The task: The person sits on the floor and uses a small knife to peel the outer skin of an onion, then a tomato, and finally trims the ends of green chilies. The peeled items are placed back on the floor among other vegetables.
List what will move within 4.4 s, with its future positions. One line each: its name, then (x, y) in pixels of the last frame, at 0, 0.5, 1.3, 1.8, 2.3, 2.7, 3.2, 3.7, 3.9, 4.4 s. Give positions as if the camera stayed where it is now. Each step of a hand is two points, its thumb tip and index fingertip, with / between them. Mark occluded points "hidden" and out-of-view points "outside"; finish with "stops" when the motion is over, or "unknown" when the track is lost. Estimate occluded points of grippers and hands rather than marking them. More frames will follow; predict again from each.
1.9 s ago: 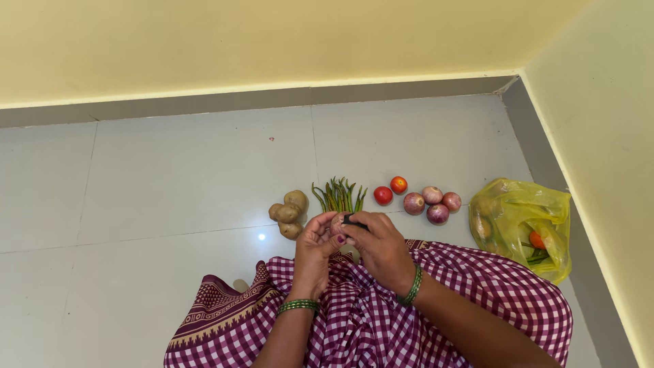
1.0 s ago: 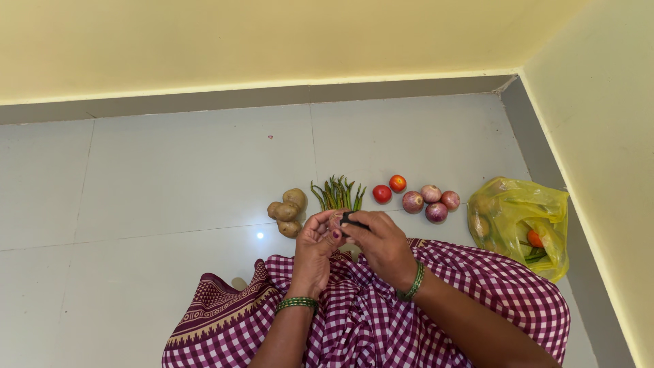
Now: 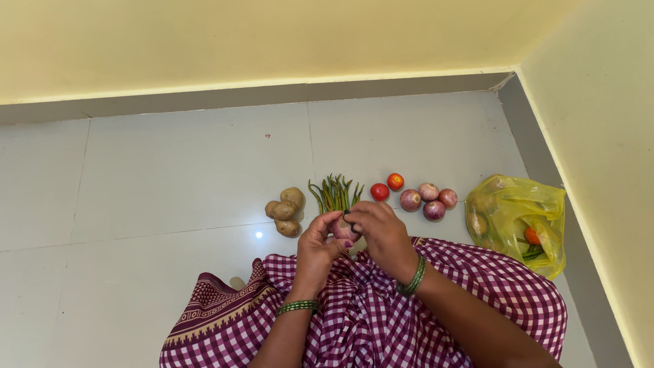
left hand: (349, 240)/(342, 213) (345, 231)/(333, 203) (338, 231)/(331, 204) (350, 241)/(344, 212) (341, 230)/(332, 206) (349, 239)/(343, 213) (347, 234)/(337, 207) (340, 230)/(334, 207) (338, 229)/(331, 206) (346, 235)/(341, 211)
right hand: (360, 226)/(351, 216) (357, 220)/(355, 210) (359, 218)/(355, 211) (355, 224)/(350, 212) (354, 230)/(356, 213) (366, 212)/(356, 207) (349, 238)/(347, 223) (361, 220)/(356, 212) (353, 235)/(353, 217) (362, 214)/(356, 205)

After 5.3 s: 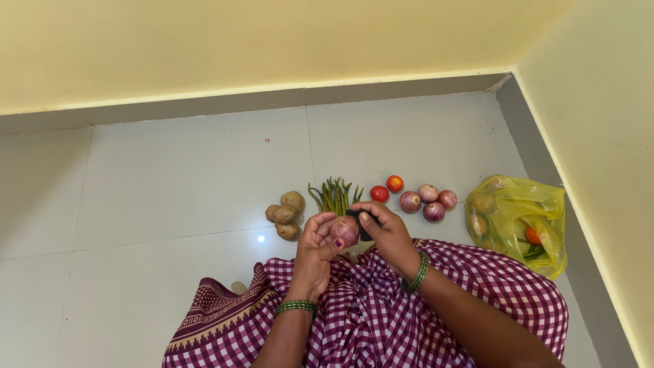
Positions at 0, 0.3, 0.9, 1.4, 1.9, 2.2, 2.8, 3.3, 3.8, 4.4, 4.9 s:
red onion: (344, 230) (335, 222) (342, 227) (333, 220) (335, 221) (333, 219) (338, 224) (338, 229) (329, 222) (343, 232) (333, 224)
small black cloth: (363, 223) (359, 224) (364, 224) (347, 223) (361, 227) (349, 224) (362, 227) (360, 226) (347, 229) (363, 227) (350, 227)
left hand: (345, 237)/(334, 213) (337, 229)/(328, 205) (337, 232)/(332, 212) (337, 229)/(330, 206) (334, 229)/(330, 209) (332, 226)/(327, 205) (331, 229)/(331, 213) (339, 233)/(332, 215) (331, 226)/(326, 207) (339, 238)/(338, 215) (330, 227)/(328, 207)
right hand: (362, 215)/(351, 209) (352, 225)/(352, 210) (359, 216)/(350, 210) (344, 240)/(340, 224) (355, 223)/(351, 212) (346, 237)/(345, 218) (354, 223)/(353, 210) (354, 221)/(350, 209) (346, 239)/(345, 221) (359, 224)/(353, 212) (350, 234)/(347, 219)

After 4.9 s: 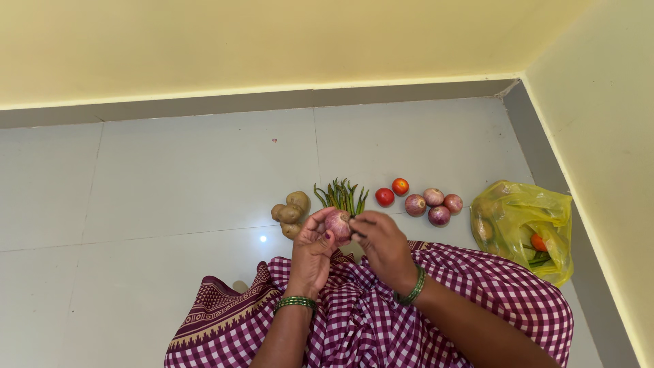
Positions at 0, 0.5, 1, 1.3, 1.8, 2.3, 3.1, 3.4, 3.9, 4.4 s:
red onion: (338, 225) (351, 235) (337, 222) (340, 226) (351, 231) (321, 221) (344, 259) (336, 259) (350, 264) (341, 246)
small black cloth: (356, 228) (362, 227) (353, 232) (358, 233) (369, 221) (364, 232) (378, 231) (351, 261) (362, 249) (355, 248)
left hand: (335, 228)/(333, 208) (353, 243)/(348, 219) (337, 230)/(327, 210) (338, 232)/(332, 213) (347, 236)/(346, 215) (318, 224)/(311, 209) (340, 260)/(340, 243) (337, 262)/(334, 245) (351, 269)/(345, 246) (346, 254)/(334, 234)
right hand: (355, 235)/(353, 221) (359, 223)/(354, 212) (349, 241)/(351, 224) (354, 235)/(355, 221) (366, 214)/(360, 208) (365, 228)/(364, 217) (376, 235)/(380, 217) (357, 281)/(347, 266) (366, 252)/(357, 240) (354, 261)/(354, 245)

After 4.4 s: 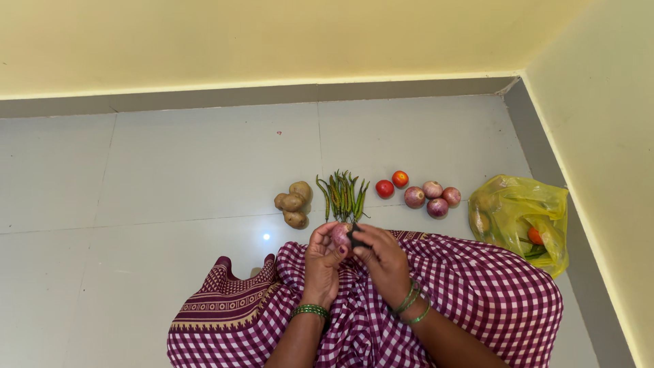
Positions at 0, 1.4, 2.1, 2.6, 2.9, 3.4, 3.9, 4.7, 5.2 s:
red onion: (343, 235) (355, 246) (352, 235) (352, 237) (350, 236) (346, 242) (347, 237) (344, 236) (351, 241)
small black cloth: (357, 236) (356, 233) (367, 224) (364, 225) (368, 236) (346, 235) (363, 232) (360, 228) (361, 228)
left hand: (348, 243)/(336, 224) (362, 258)/(341, 217) (362, 251)/(346, 222) (362, 251)/(348, 224) (360, 250)/(341, 225) (359, 249)/(347, 231) (358, 250)/(341, 225) (356, 244)/(335, 227) (361, 254)/(349, 224)
right hand: (356, 249)/(356, 234) (361, 237)/(356, 228) (368, 227)/(364, 217) (368, 225)/(363, 218) (373, 231)/(367, 227) (350, 246)/(348, 234) (368, 234)/(364, 226) (362, 232)/(360, 221) (363, 236)/(360, 224)

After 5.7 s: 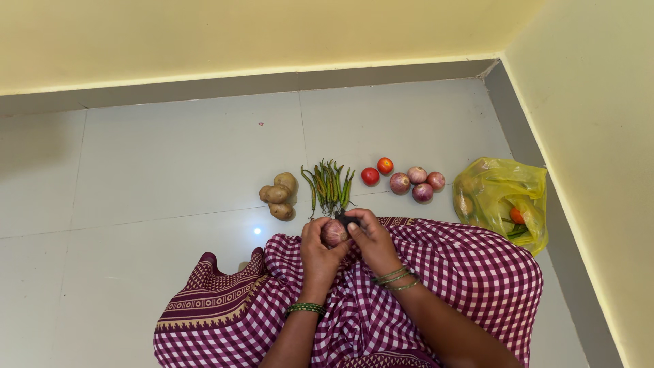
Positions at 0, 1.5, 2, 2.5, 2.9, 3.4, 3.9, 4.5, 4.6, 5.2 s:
small black cloth: (348, 221) (352, 220) (343, 219) (354, 218) (334, 227) (357, 219) (339, 222) (350, 216) (353, 214) (343, 216)
right hand: (349, 223)/(345, 215) (359, 222)/(355, 213) (349, 228)/(345, 217) (360, 221)/(356, 213) (346, 240)/(336, 231) (362, 222)/(358, 214) (346, 232)/(343, 220) (356, 223)/(354, 214) (358, 220)/(356, 210) (349, 226)/(346, 213)

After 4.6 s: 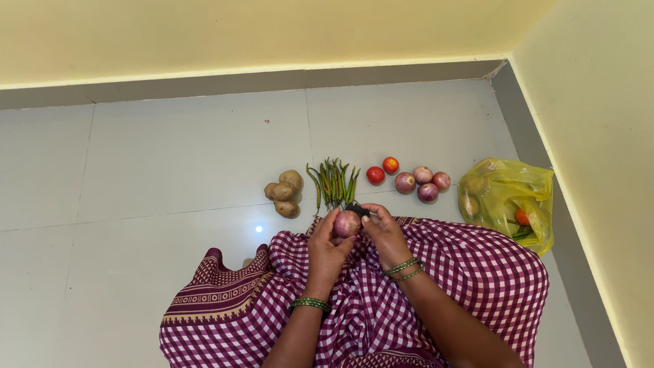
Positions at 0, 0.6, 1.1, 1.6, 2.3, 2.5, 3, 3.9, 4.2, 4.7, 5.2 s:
small black cloth: (359, 212) (348, 214) (359, 213) (343, 216) (358, 210) (357, 211) (355, 212) (358, 210) (361, 216) (351, 225) (361, 212)
left hand: (354, 237)/(339, 208) (354, 238)/(340, 214) (355, 237)/(335, 210) (355, 237)/(346, 215) (357, 237)/(338, 208) (359, 238)/(340, 212) (356, 238)/(334, 217) (357, 234)/(335, 214) (352, 236)/(337, 207) (337, 224)/(335, 211) (343, 227)/(343, 213)
right hand: (364, 218)/(361, 208) (355, 223)/(352, 210) (364, 217)/(360, 211) (351, 230)/(346, 218) (365, 215)/(361, 208) (362, 217)/(358, 207) (362, 218)/(357, 207) (364, 218)/(360, 206) (360, 227)/(361, 213) (347, 241)/(353, 227) (369, 216)/(363, 207)

